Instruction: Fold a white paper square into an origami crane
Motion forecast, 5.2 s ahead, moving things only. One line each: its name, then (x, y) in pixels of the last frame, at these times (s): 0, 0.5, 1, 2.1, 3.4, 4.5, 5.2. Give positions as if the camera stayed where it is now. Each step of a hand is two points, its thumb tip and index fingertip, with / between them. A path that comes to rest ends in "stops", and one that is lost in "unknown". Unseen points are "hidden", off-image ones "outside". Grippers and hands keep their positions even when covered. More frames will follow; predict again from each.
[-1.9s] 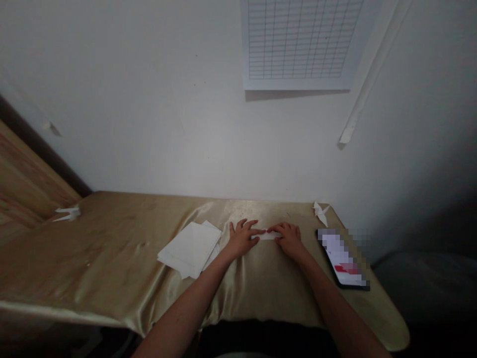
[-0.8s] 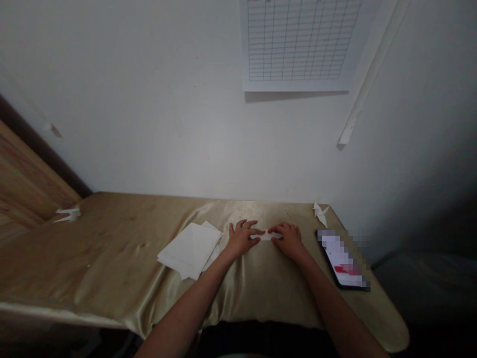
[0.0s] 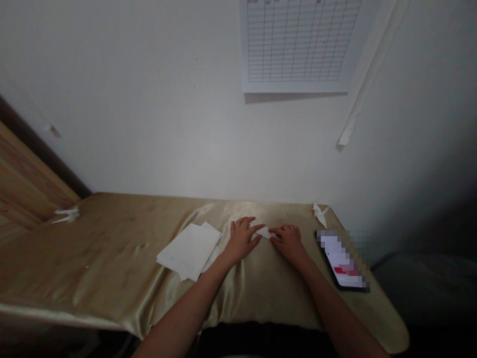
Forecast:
left hand: (259, 238)/(265, 227) (260, 239)/(263, 233) (258, 242)/(261, 227) (260, 239)/(263, 235) stops

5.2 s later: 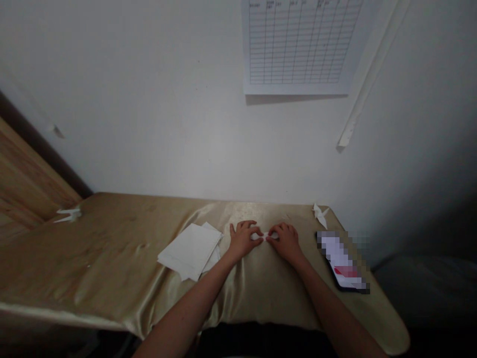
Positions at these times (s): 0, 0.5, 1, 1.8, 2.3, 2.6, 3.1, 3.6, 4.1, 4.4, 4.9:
partly folded white origami paper: (265, 236) (265, 237) (265, 237) (265, 237) (266, 237) (266, 236) (264, 236) (264, 234) (266, 231) (264, 229) (262, 226)
left hand: (262, 240)/(262, 236) (258, 241)/(262, 236) (257, 242)/(262, 236) (261, 240)/(262, 236) (256, 242)/(262, 235) (256, 242)/(262, 235) (256, 242)/(260, 232) (257, 239)/(257, 223) (261, 233)/(261, 230) stops
right hand: (268, 238)/(269, 235) (274, 237)/(269, 235) (277, 237)/(269, 236) (269, 238)/(269, 235) (277, 239)/(273, 232) (278, 239)/(274, 232) (272, 236)/(266, 231) (273, 235)/(270, 234) (272, 232)/(271, 232) (269, 233)/(267, 230) (267, 232)/(265, 231)

